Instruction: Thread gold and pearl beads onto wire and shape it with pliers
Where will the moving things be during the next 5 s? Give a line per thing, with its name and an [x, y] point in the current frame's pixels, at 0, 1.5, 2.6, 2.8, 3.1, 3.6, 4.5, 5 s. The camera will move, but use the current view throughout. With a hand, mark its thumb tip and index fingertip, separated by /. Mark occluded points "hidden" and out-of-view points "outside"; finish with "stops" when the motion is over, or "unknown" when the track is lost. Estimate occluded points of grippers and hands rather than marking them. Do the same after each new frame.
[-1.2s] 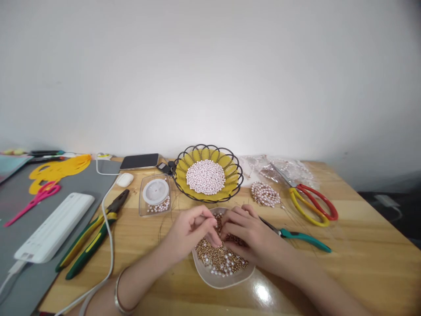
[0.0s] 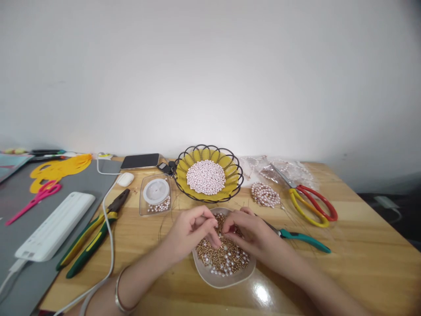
thin beading wire with gold beads: [218, 230] [225, 230] [230, 239] [228, 238] [226, 233] stops
left hand: [220, 220]/[215, 228] [222, 228]/[222, 234] [229, 240]/[225, 248] [228, 241]/[224, 247] [228, 235]/[222, 242] stops
right hand: [226, 232]/[226, 238] [234, 222]/[230, 217] [234, 232]/[237, 231] [233, 231]/[237, 230] [228, 223]/[234, 220] [225, 220]/[233, 220] [228, 224]/[234, 224] [229, 221]/[234, 221]

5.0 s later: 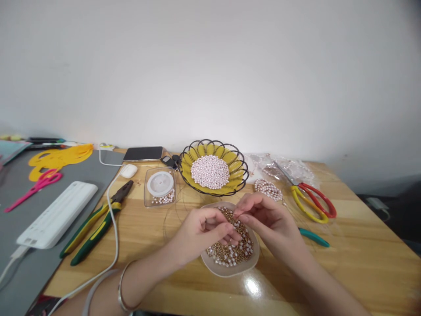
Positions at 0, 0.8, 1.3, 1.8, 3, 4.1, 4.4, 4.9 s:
thin beading wire with gold beads: [236, 222] [239, 225] [244, 226] [244, 226] [241, 232] [239, 231] [239, 232] [237, 229]
left hand: [239, 226]/[230, 233] [240, 228]/[231, 235] [241, 227]/[230, 235] [242, 229]/[232, 237] [245, 234]/[235, 241] [245, 236]/[236, 246] [241, 230]/[234, 242] [234, 218]/[229, 233]
right hand: [238, 213]/[243, 212] [244, 210]/[246, 208] [260, 215]/[262, 211] [254, 215]/[258, 212] [245, 224]/[250, 222] [239, 224]/[240, 223] [240, 234]/[236, 233] [238, 234]/[243, 245]

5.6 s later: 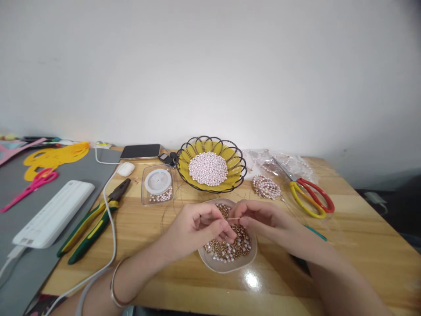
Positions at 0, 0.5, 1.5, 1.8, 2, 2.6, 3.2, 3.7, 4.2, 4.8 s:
thin beading wire with gold beads: [233, 219] [232, 237] [234, 239] [235, 239] [235, 240] [234, 236] [235, 237] [235, 235] stops
left hand: [231, 223]/[226, 234] [231, 237]/[230, 246] [232, 242]/[229, 252] [232, 240]/[229, 250] [231, 241]/[228, 250] [230, 237]/[229, 248] [231, 236]/[232, 246] [231, 235]/[232, 244] stops
right hand: [236, 220]/[235, 227] [229, 238]/[230, 234] [235, 236]/[234, 240] [235, 233]/[237, 243] [237, 235]/[239, 247] [239, 235]/[236, 240] [240, 234]/[240, 242] [239, 233]/[239, 238] [239, 231]/[239, 238] [235, 228]/[239, 238]

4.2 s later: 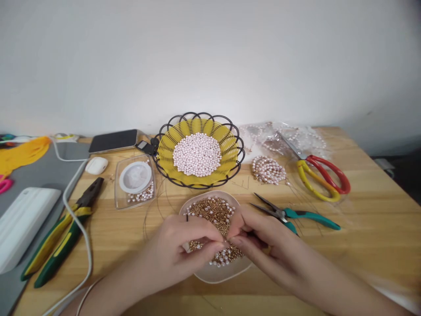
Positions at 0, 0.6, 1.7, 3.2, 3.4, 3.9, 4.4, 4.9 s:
right hand: [232, 238]/[232, 248] [226, 237]/[233, 248] [229, 238]/[233, 250] [232, 240]/[233, 251] [233, 242]/[235, 254] [231, 241]/[233, 253] [228, 241]/[227, 248] [230, 241]/[221, 246]

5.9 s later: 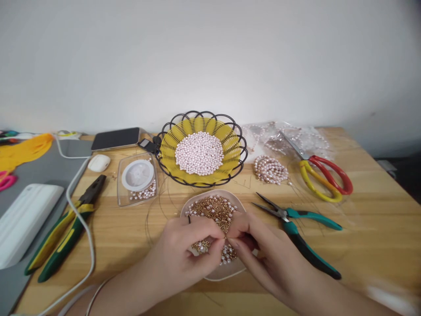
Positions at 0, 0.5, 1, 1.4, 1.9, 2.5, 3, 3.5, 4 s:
left hand: [217, 236]/[221, 254] [215, 235]/[221, 250] [214, 239]/[220, 258] [214, 237]/[219, 255] [213, 237]/[218, 253] [217, 236]/[219, 252] [217, 240]/[203, 258] [213, 251]/[198, 263] [210, 253]/[195, 264]
right hand: [231, 238]/[232, 249] [226, 240]/[223, 241] [227, 241]/[229, 252] [229, 236]/[228, 244] [228, 235]/[231, 246] [226, 233]/[229, 245] [224, 235]/[226, 245] [222, 241]/[227, 255] [223, 239]/[230, 250]

